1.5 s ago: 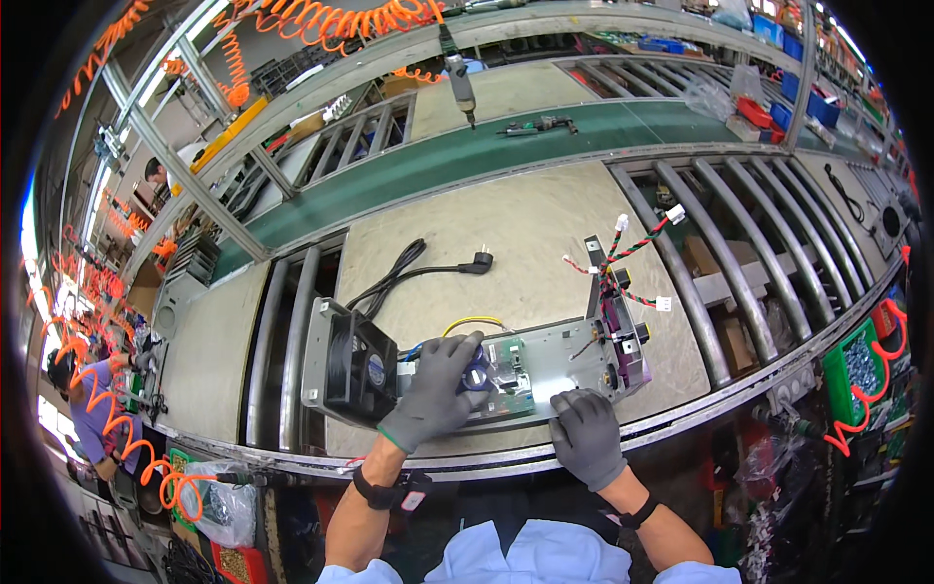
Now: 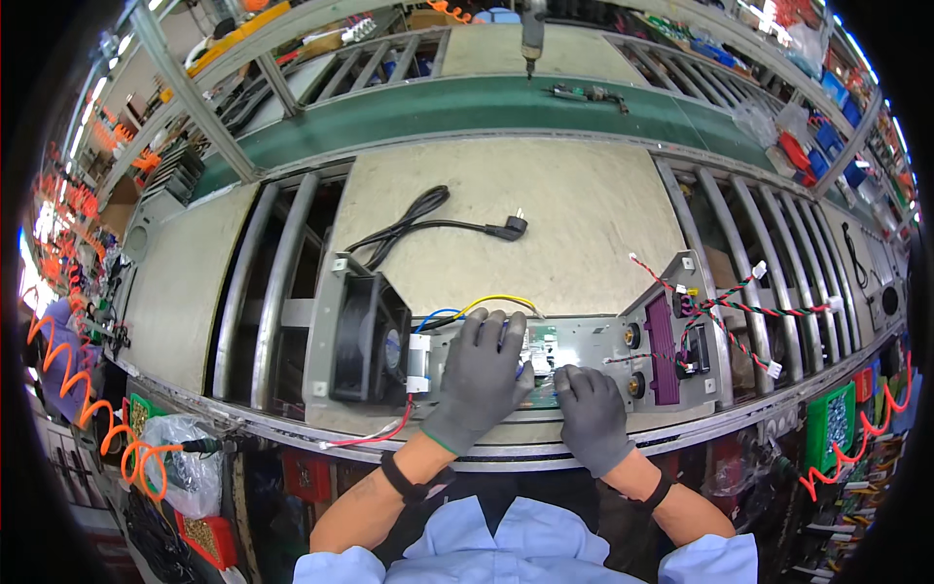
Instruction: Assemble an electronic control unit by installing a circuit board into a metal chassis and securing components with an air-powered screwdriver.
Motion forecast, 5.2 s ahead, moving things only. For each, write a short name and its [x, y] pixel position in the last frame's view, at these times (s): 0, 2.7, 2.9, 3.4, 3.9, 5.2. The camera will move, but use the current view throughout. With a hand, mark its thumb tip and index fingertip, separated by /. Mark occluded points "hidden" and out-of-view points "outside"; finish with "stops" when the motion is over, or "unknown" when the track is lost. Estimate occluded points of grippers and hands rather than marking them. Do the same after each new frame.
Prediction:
grey pneumatic screwdriver: [533, 35] hidden [573, 360] [613, 388] [626, 422] [611, 450]
small white bowl of screws: hidden outside [232, 578] [237, 578] [500, 479] [528, 463]
circuit board with blue capacitors: [522, 365] [503, 366] stops
left hand: [523, 362]/[520, 319] [262, 564]/[251, 559] [247, 571]/[225, 576] [250, 576]/[220, 583] [522, 489]/[491, 440] [551, 475]/[533, 434]
right hand: [571, 402]/[560, 374] [556, 227]/[568, 146] [545, 340]/[560, 289] [565, 384]/[575, 369] [575, 408]/[594, 387] [554, 442]/[571, 419]

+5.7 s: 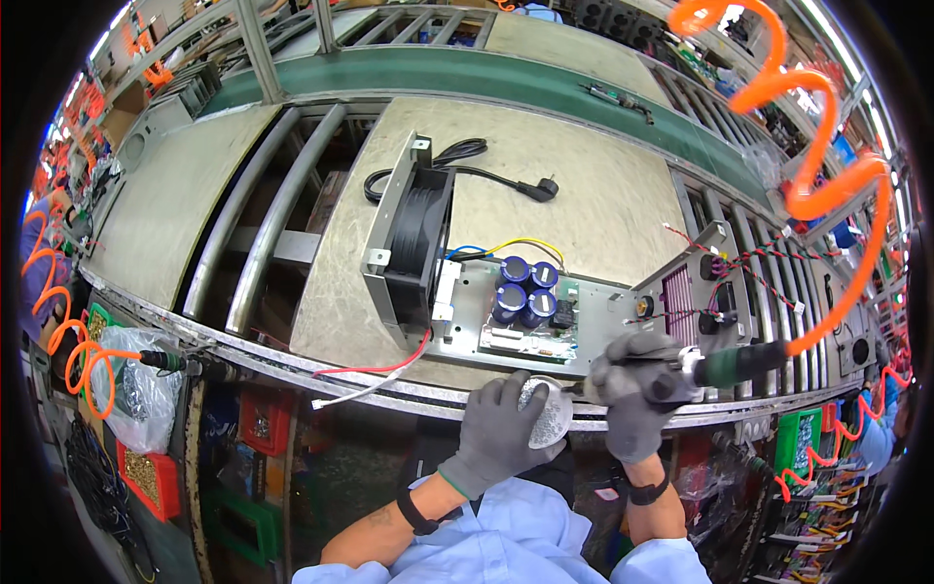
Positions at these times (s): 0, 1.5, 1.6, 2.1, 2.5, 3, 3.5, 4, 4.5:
grey pneumatic screwdriver: [660, 380] [652, 383] [644, 384] [631, 379] [653, 365] [551, 295] [525, 286] [650, 376] [628, 374]
small white bowl of screws: [541, 413] [546, 413] [547, 413] [544, 412] [543, 411] [529, 396] [525, 397] [543, 415] [544, 414]
right hand: [610, 372]/[633, 342] [596, 373]/[605, 352] [589, 374]/[589, 356] [576, 370]/[580, 356] [566, 358]/[584, 328] [489, 298]/[502, 271] [474, 288]/[481, 266] [586, 362]/[609, 338] [570, 369]/[585, 344]

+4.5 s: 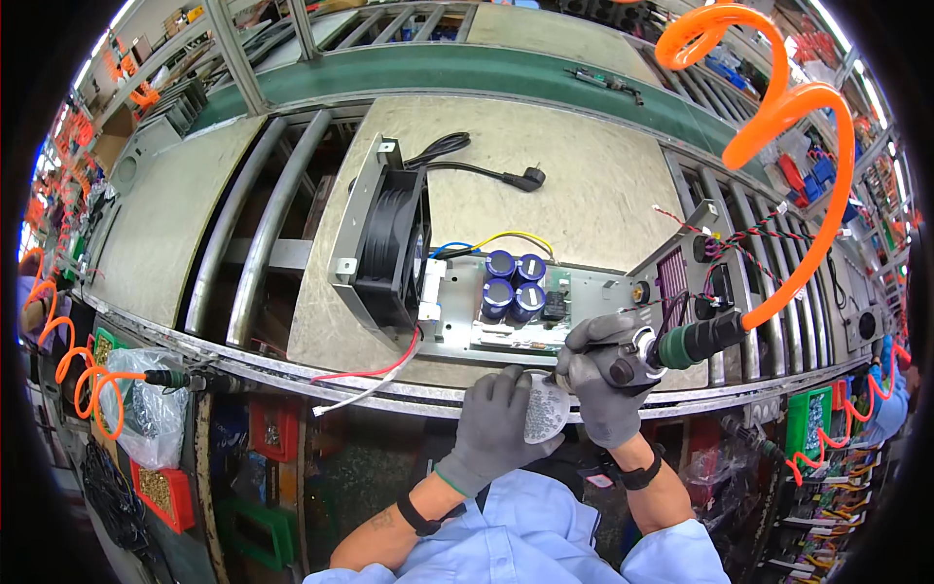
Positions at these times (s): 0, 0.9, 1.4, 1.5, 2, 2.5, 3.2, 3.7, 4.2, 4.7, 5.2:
grey pneumatic screwdriver: [625, 365] [623, 211] [651, 236] [666, 296] [617, 373] [615, 358] [471, 174] [473, 175] [449, 27] [589, 12] [581, 16]
small white bowl of screws: [541, 409] [542, 407] [541, 407] [542, 406] [541, 409] [546, 406] [547, 404] [548, 405] [543, 406] [508, 399] [506, 411]
left hand: [551, 434]/[528, 376] [558, 438]/[541, 381] [557, 436]/[541, 378] [556, 437]/[542, 378] [555, 434]/[530, 375] [558, 436]/[531, 376] [561, 432]/[537, 376] [563, 432]/[538, 377] [558, 432]/[534, 378] [518, 441]/[486, 379] [519, 448]/[492, 383]
right hand: [565, 362]/[578, 336] [599, 208]/[612, 190] [606, 229]/[618, 208] [621, 283]/[646, 253] [572, 359]/[580, 340] [570, 352]/[598, 316] [485, 186]/[493, 164] [487, 194]/[491, 178] [464, 46]/[473, 31] [578, 4]/[586, 7] [566, 23]/[579, 34]

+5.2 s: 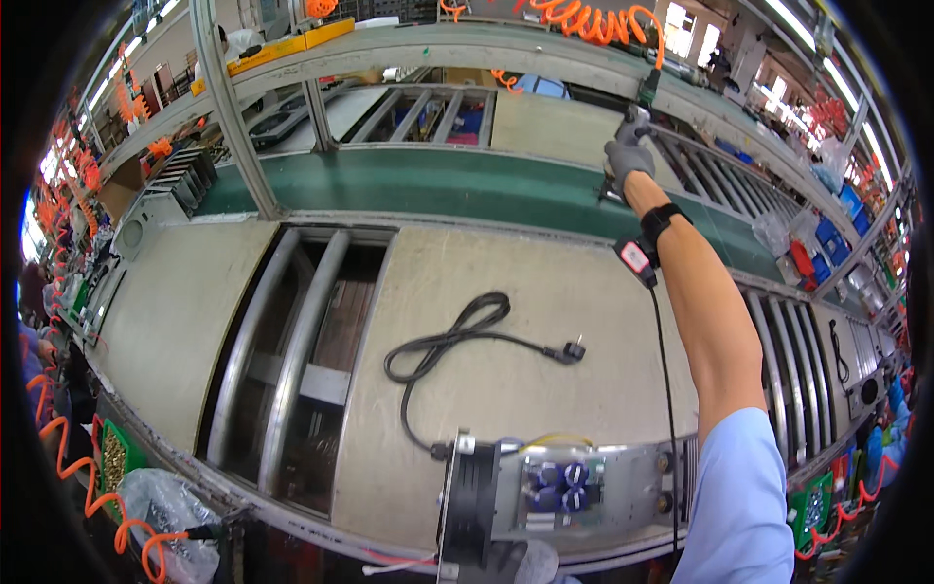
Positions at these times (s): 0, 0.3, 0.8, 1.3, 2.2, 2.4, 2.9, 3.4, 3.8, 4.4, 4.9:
small white bowl of screws: [537, 562] [531, 556] outside outside outside stops
yellow ground wire: [558, 435] [558, 435] [558, 435] [558, 435] [553, 440] [545, 461] [529, 473] [512, 485] [535, 463] [568, 467] [568, 467]
thin dark brown wire: hidden hidden hidden hidden hidden hidden hidden hidden [528, 516] [527, 491] [536, 494]
left hand: outside/[527, 545] [540, 576]/[521, 536] outside outside [573, 508]/[579, 488] [560, 460]/[562, 448] [557, 479]/[549, 468] [517, 453]/[518, 432] [520, 469]/[510, 440] [537, 513]/[536, 519] [537, 513]/[533, 507]
right hand: [605, 146]/[615, 155] [515, 221]/[519, 224] [565, 389]/[569, 391] [570, 406]/[583, 404] [575, 419]/[584, 415] [558, 435]/[575, 427] [544, 467]/[559, 461] [556, 501]/[558, 494] [540, 541]/[531, 555] [541, 543]/[541, 552] [559, 536]/[560, 524]

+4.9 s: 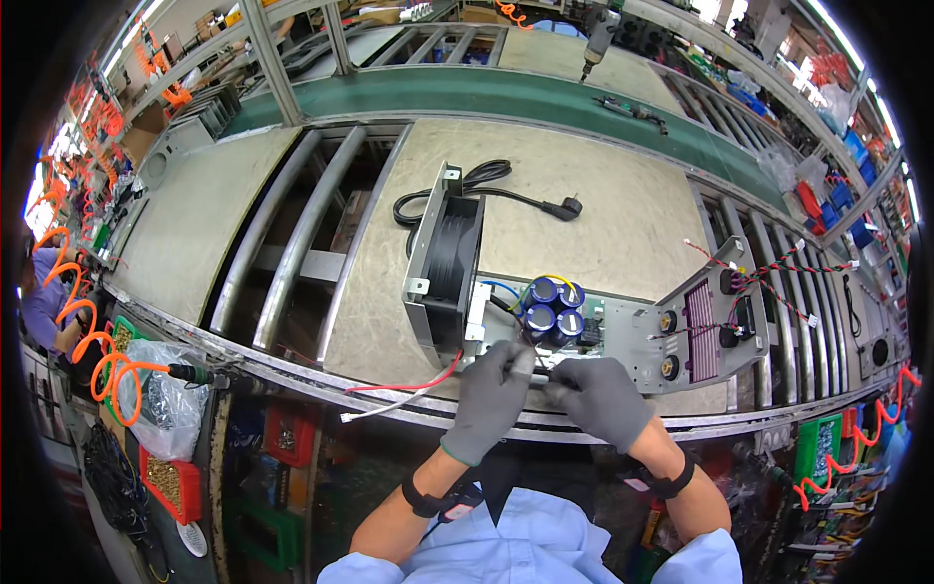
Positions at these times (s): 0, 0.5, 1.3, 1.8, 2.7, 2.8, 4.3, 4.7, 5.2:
yellow ground wire: [556, 277] [556, 277] [556, 277] [556, 277] [538, 270] [535, 271] [517, 279] [520, 263] [510, 264]
thin dark brown wire: [528, 339] [525, 333] [517, 339] [520, 349] hidden hidden [543, 366] stops
left hand: [528, 356]/[525, 355] [519, 368]/[516, 351] [512, 369]/[514, 352] [511, 369]/[511, 354] [501, 346]/[505, 312] [502, 346]/[506, 311] [485, 353]/[490, 322] [478, 360]/[493, 327] [482, 361]/[495, 329]
right hand: [552, 390]/[554, 380] [565, 366]/[558, 351] [569, 365]/[565, 358] [578, 371]/[569, 363] [554, 287]/[560, 274] [546, 279]/[548, 268] [517, 267]/[519, 262] [515, 256]/[536, 264] [514, 254]/[517, 258]

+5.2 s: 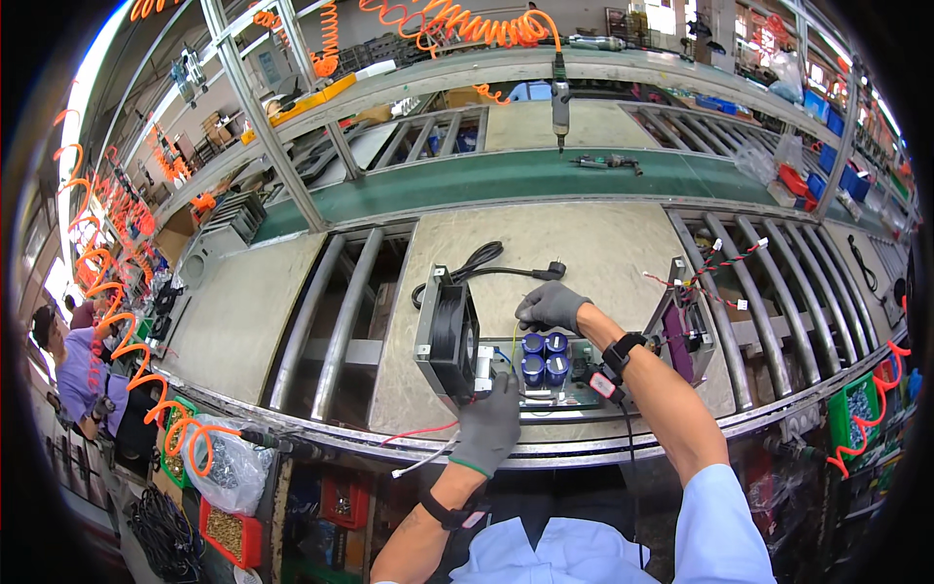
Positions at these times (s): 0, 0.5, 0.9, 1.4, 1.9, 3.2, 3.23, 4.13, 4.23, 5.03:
red wire: [423, 431] [423, 431] [423, 431] [423, 431] [423, 431] [423, 431] [423, 431] [423, 431] [423, 431] [481, 432]
white wire: [428, 458] [428, 458] [428, 458] [428, 458] [464, 427] [532, 371] [533, 366] [535, 359] stops
yellow ground wire: [517, 327] [524, 349] [525, 341] [526, 331] stops
left hand: [504, 410]/[511, 382] [507, 408]/[512, 377] [505, 409]/[510, 375] [502, 424]/[507, 408] [456, 440]/[440, 425] [520, 386]/[509, 376] [519, 387]/[509, 370] [525, 372]/[513, 353] [528, 372]/[517, 360] [490, 463]/[482, 459]
right hand: [518, 319]/[522, 321] [541, 323]/[545, 321] [585, 371]/[582, 358] [660, 478]/[660, 471] [550, 469]/[547, 462] [582, 420]/[585, 416] [585, 410]/[586, 404] [571, 398]/[572, 387] [573, 404]/[571, 391] [587, 432]/[577, 414]

